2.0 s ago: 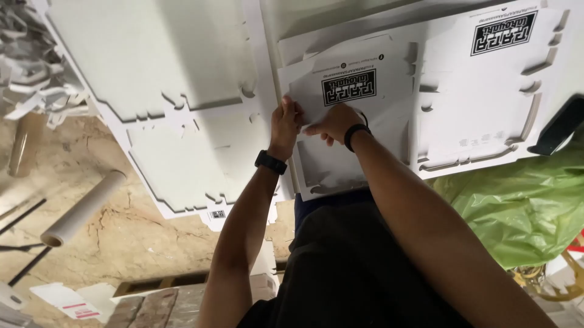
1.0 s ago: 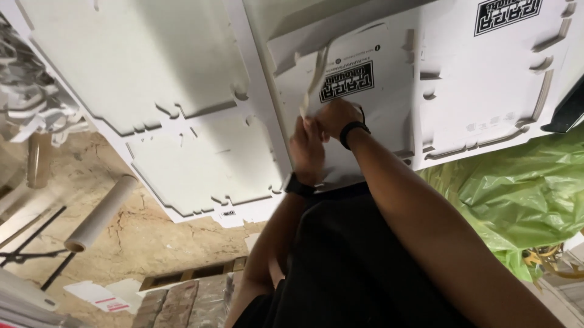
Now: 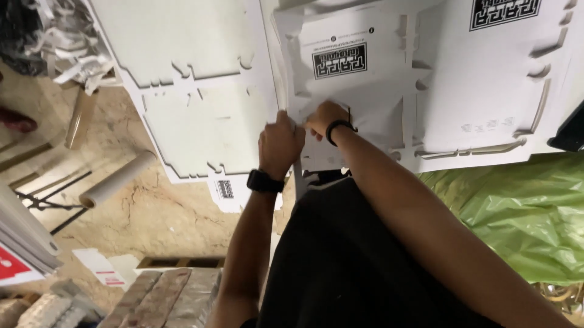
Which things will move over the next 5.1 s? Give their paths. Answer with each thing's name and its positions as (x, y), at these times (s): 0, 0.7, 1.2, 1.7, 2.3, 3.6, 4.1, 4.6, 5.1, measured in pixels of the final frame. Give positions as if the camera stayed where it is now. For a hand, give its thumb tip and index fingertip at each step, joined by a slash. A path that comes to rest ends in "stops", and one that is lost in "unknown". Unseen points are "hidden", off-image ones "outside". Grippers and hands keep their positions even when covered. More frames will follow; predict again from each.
white die-cut cardboard waste frames: (410, 75) (411, 72) (412, 61) (412, 70) (415, 73) (412, 76) (409, 52) (397, 63) (407, 65)
left hand: (297, 130)/(287, 124) (308, 107)/(282, 72) (395, 29)/(322, 29) (387, 42)/(324, 34) (392, 67)/(343, 37) (398, 88)/(345, 41) (398, 89)/(347, 45) (395, 91)/(345, 40) (392, 87)/(346, 42)
right hand: (306, 124)/(311, 135) (400, 5)/outside (394, 14)/outside (388, 44)/(399, 36) (418, 54)/(429, 45) (411, 71)/(397, 83) (413, 30)/(413, 71) (403, 56)/(407, 90) (424, 27)/(410, 67)

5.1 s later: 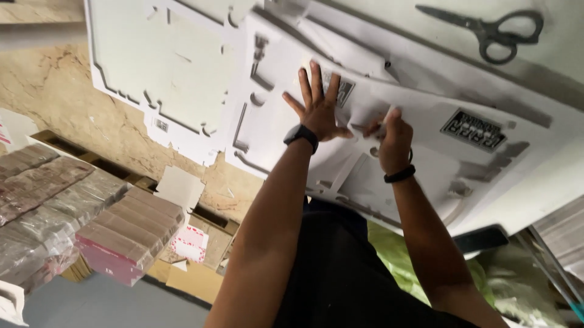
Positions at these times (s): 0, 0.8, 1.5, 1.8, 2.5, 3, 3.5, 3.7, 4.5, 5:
white die-cut cardboard waste frames: (370, 130) (370, 138) stops
left hand: (351, 136)/(337, 69) (357, 153)/(346, 95) (353, 158)/(346, 97) (353, 153)/(346, 97) (349, 156)/(350, 96) (351, 161)/(350, 97) (343, 159)/(350, 96) (344, 162)/(350, 96) (352, 125)/(340, 65) (356, 144)/(350, 73)
right hand: (401, 109)/(372, 132) (360, 147)/(372, 150) (359, 148)/(379, 150) (356, 148)/(373, 153) (365, 145)/(367, 152) (385, 145)/(367, 146) (376, 142)/(364, 153) (366, 143)/(361, 150) (357, 143)/(360, 153) (357, 141)/(364, 153)

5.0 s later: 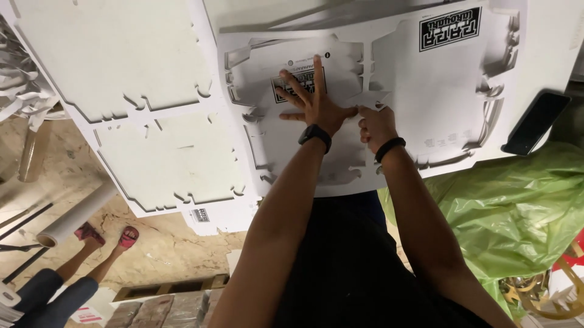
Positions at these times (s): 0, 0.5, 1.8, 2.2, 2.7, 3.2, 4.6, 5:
left hand: (360, 110)/(313, 59) (354, 110)/(316, 60) (252, 141)/(249, 114) (250, 146)/(248, 118) (257, 137)/(252, 105) (255, 131)/(256, 105) (291, 189)/(272, 174) (271, 175)/(264, 166)
right hand: (359, 107)/(372, 111) (359, 116)/(368, 113) (366, 111)/(377, 106) (368, 112)/(375, 107) (366, 112)/(379, 102) (393, 161)/(407, 146) (448, 168)/(469, 146) (448, 171)/(472, 149)

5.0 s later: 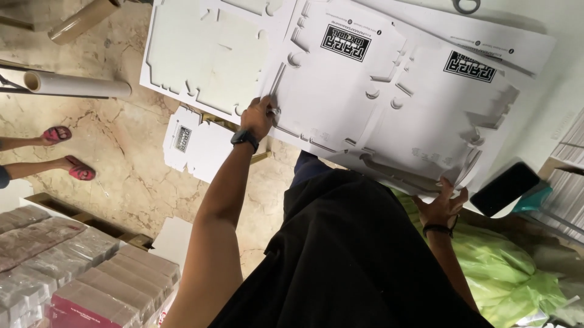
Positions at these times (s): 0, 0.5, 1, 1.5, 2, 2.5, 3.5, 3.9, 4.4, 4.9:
left hand: (271, 115)/(271, 103) (275, 119)/(279, 107) (262, 139)/(271, 106) stops
right hand: (415, 197)/(443, 181) (417, 194)/(444, 181) (425, 201)/(449, 179) (419, 204)/(446, 179) (427, 214)/(449, 183) (428, 213)/(451, 182) (471, 168)/(490, 162) (469, 160)/(488, 155) (472, 153)/(498, 125) (476, 151)/(498, 127)

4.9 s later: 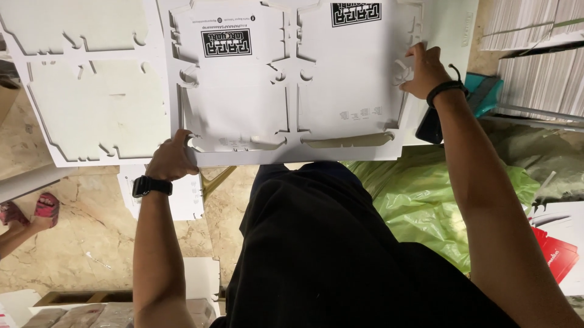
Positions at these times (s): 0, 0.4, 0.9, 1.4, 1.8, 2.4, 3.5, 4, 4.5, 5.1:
white die-cut cardboard waste frames: (292, 68) (293, 66) (291, 72) (293, 70) (293, 77) (292, 74) (297, 67) (295, 69) (292, 73) (283, 91)
left hand: (194, 173)/(190, 137) (196, 173)/(192, 136) (189, 172)/(190, 135) (191, 168)/(189, 132) (185, 170)/(185, 132) (191, 171)/(190, 135) (210, 144)/(175, 100) (183, 89)/(187, 61) (183, 93)/(186, 62) (163, 139)/(162, 111)
right hand: (401, 89)/(410, 57) (407, 86)/(413, 43) (400, 95)/(403, 65) (408, 92)/(411, 63) (399, 103)/(403, 78) (398, 96)/(407, 71) (402, 85)/(406, 57) (406, 82)/(409, 54) (411, 88)/(417, 56) (430, 111)/(441, 77)

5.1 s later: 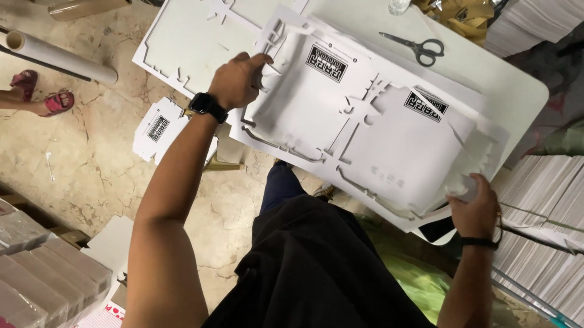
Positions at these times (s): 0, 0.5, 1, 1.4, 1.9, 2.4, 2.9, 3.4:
white die-cut cardboard waste frames: (360, 109) (384, 109) (301, 143) (200, 91) (166, 13) outside outside outside
left hand: (254, 81)/(271, 63) (232, 75)/(248, 34) (111, 105)/(117, 79) (54, 136)/(44, 111) (80, 121)/(70, 96) (115, 69)/(110, 49) (120, 66)/(112, 46) (138, 65)/(128, 48)

